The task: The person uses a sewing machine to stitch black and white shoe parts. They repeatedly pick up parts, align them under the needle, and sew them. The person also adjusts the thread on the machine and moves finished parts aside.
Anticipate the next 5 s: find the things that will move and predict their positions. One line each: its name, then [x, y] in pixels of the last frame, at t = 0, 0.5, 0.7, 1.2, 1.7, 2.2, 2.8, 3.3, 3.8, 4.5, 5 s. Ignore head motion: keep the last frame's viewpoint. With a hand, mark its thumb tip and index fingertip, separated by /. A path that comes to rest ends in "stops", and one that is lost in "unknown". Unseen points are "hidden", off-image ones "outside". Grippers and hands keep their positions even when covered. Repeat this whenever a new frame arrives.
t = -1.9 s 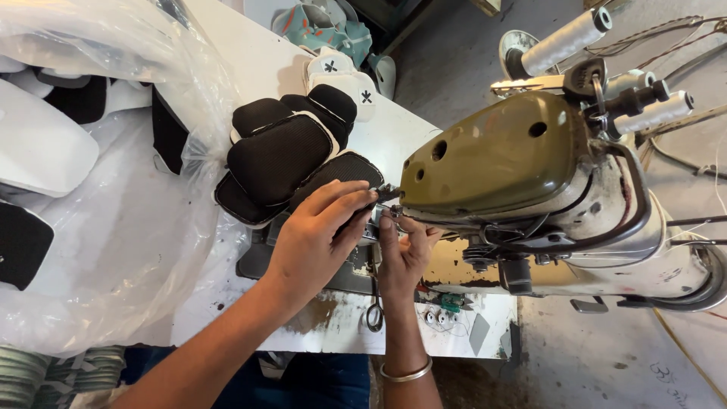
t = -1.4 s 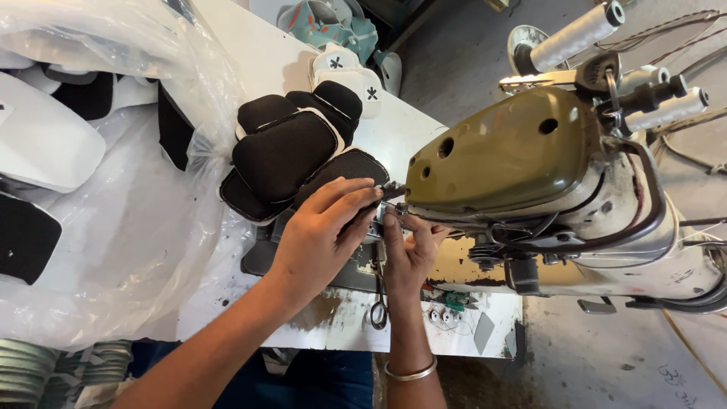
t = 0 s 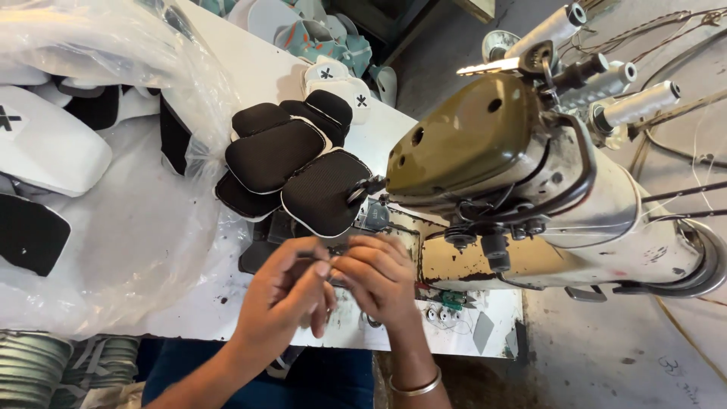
black and white shoe tongue piece: [326, 193] [333, 196] [331, 211] [316, 221] [317, 195] [330, 175] [298, 234] stops
black and white shoe tongue piece: [48, 141] [48, 141] [48, 141] [48, 141] [48, 141] [48, 141] [48, 141] outside [256, 361] [265, 339] [292, 323]
left hand: [325, 276]/[333, 263] [335, 214]/[341, 192] [340, 248]/[348, 219] [324, 265]/[314, 225] [319, 243]/[304, 200] [320, 207]/[318, 171] [273, 297]/[269, 272] [0, 190]/outside [198, 351]/[209, 327] [232, 353]/[239, 311] [292, 349]/[300, 321]
right hand: [336, 269]/[338, 259] [388, 287]/[380, 291] [399, 252]/[396, 247] [372, 193]/[377, 195] [389, 211]/[398, 205] [561, 267]/[594, 280] [389, 293]/[414, 277] [355, 301]/[373, 287] [293, 353]/[292, 312] [293, 354]/[304, 347] [313, 346]/[319, 330]

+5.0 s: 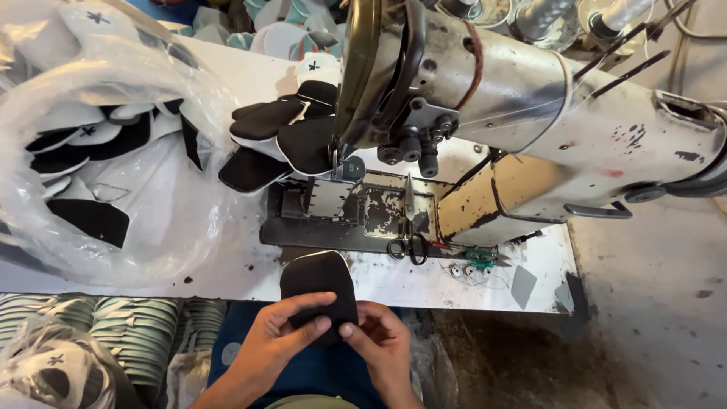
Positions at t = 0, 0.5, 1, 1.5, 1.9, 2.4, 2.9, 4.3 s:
black and white shoe tongue piece: [318, 295] [324, 294] [345, 231] [339, 200] [335, 187] [339, 170] [334, 165] [329, 196]
left hand: [323, 325]/[331, 302] [341, 322]/[344, 290] [372, 251]/[350, 205] [359, 222]/[347, 173] [349, 213]/[345, 162] [349, 198]/[354, 140] [354, 195]/[347, 133] [346, 233]/[339, 213]
right hand: [347, 328]/[352, 315] [363, 298]/[362, 281] [378, 210]/[395, 214] [372, 207]/[387, 204] [367, 215]/[382, 214] [367, 205]/[386, 212] [373, 197]/[390, 212] [367, 209]/[388, 214]

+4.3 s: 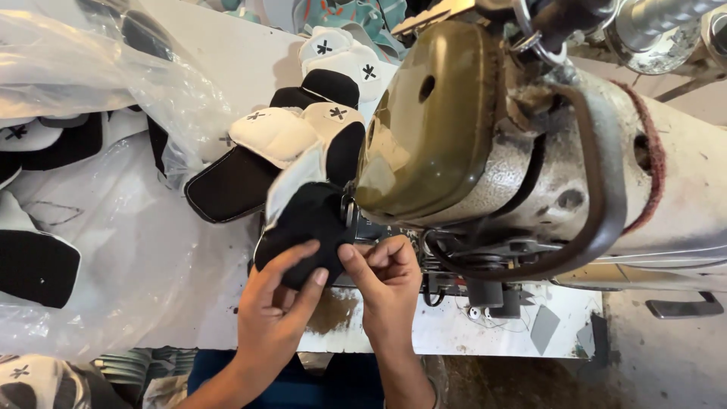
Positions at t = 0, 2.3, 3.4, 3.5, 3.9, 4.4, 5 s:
black and white shoe tongue piece: [303, 233] [225, 214] stops
black and white shoe tongue piece: hidden hidden [244, 357] [244, 363] [250, 359] [252, 352] [273, 352]
left hand: [319, 278]/[313, 252] outside [219, 375]/[196, 314] [227, 381]/[213, 327] [247, 378]/[259, 338] [251, 379]/[265, 350] [291, 403]/[297, 354]
right hand: [350, 252]/[374, 261] outside [269, 383]/[274, 349] [282, 379]/[275, 351] [285, 392]/[282, 375] [282, 388]/[283, 364] [323, 337]/[325, 318]

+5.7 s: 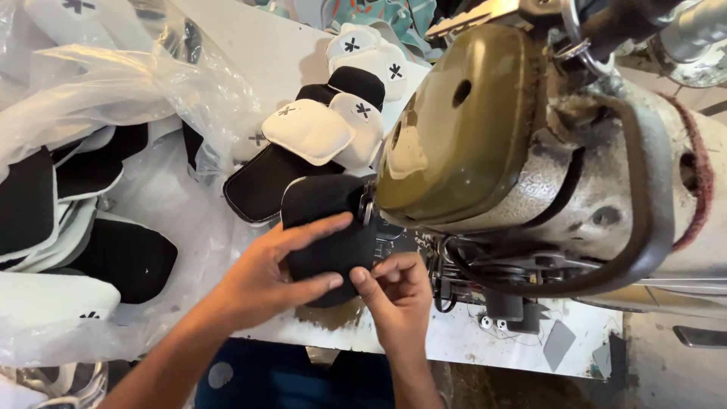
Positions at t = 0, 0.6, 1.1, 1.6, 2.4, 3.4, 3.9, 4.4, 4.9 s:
black and white shoe tongue piece: [328, 239] [337, 218] [335, 209] [304, 227] [320, 254] [317, 243] [211, 208] stops
black and white shoe tongue piece: [123, 259] [123, 259] [123, 259] [123, 259] [123, 259] [123, 259] [90, 247] outside [255, 371]
left hand: [333, 287]/[344, 223] [337, 258]/[358, 198] [341, 245]/[356, 184] [294, 241]/[283, 207] [333, 305]/[328, 274] [309, 293]/[311, 249] [80, 312]/[33, 283] [18, 290]/outside outside
right hand: [358, 276]/[381, 274] [365, 264]/[387, 272] [373, 258]/[393, 283] [362, 269]/[390, 289] [364, 278]/[392, 290] [649, 407]/outside outside/[315, 403] outside outside/[271, 380]

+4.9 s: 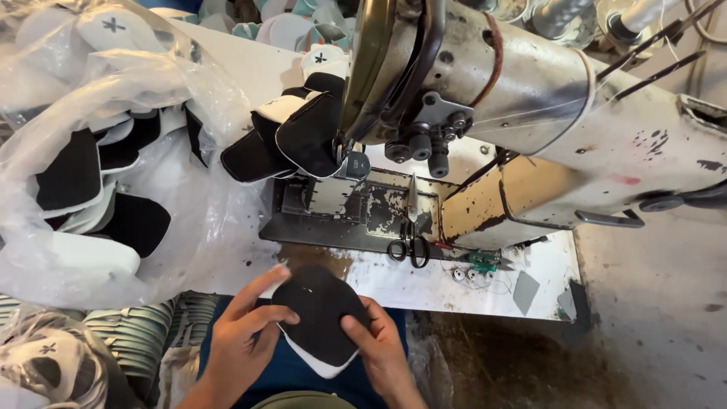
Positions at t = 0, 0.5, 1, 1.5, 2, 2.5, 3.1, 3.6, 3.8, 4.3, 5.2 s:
black and white shoe tongue piece: [320, 318] [305, 295] [316, 305] [314, 310] [278, 327] [268, 353] [313, 319] [337, 264] [343, 242] [338, 211] [338, 172]
left hand: [273, 319]/[288, 312] [286, 307]/[301, 280] [314, 309]/[320, 290] [334, 331]/[332, 299] [310, 345]/[306, 314] [306, 374]/[304, 343] [342, 342]/[341, 302] [379, 270]/[357, 225] [378, 245]/[355, 194] [364, 219]/[358, 166] [355, 179]/[351, 123]
right hand: [355, 315]/[343, 299] [337, 318]/[338, 308] [342, 334]/[354, 339] [350, 343]/[367, 312] [338, 347]/[337, 335] [340, 361]/[340, 336] [361, 309]/[355, 296] [373, 224]/[378, 220] [383, 208]/[402, 223] [380, 209]/[398, 208] [379, 189]/[396, 205]

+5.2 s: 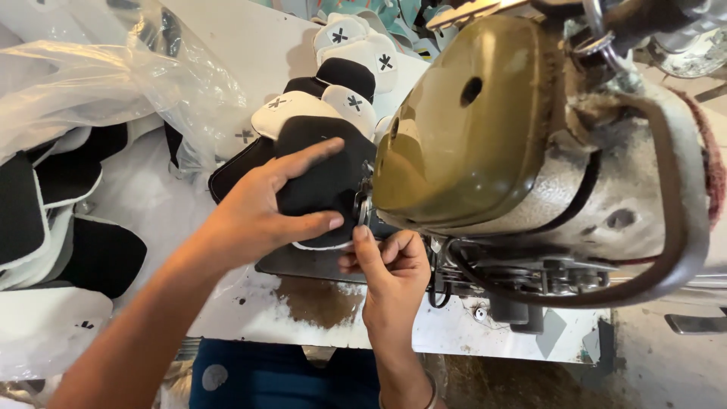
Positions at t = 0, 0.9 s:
black and white shoe tongue piece: [321, 182] [292, 226]
left hand: [336, 227]/[340, 148] [290, 267]/[280, 236]

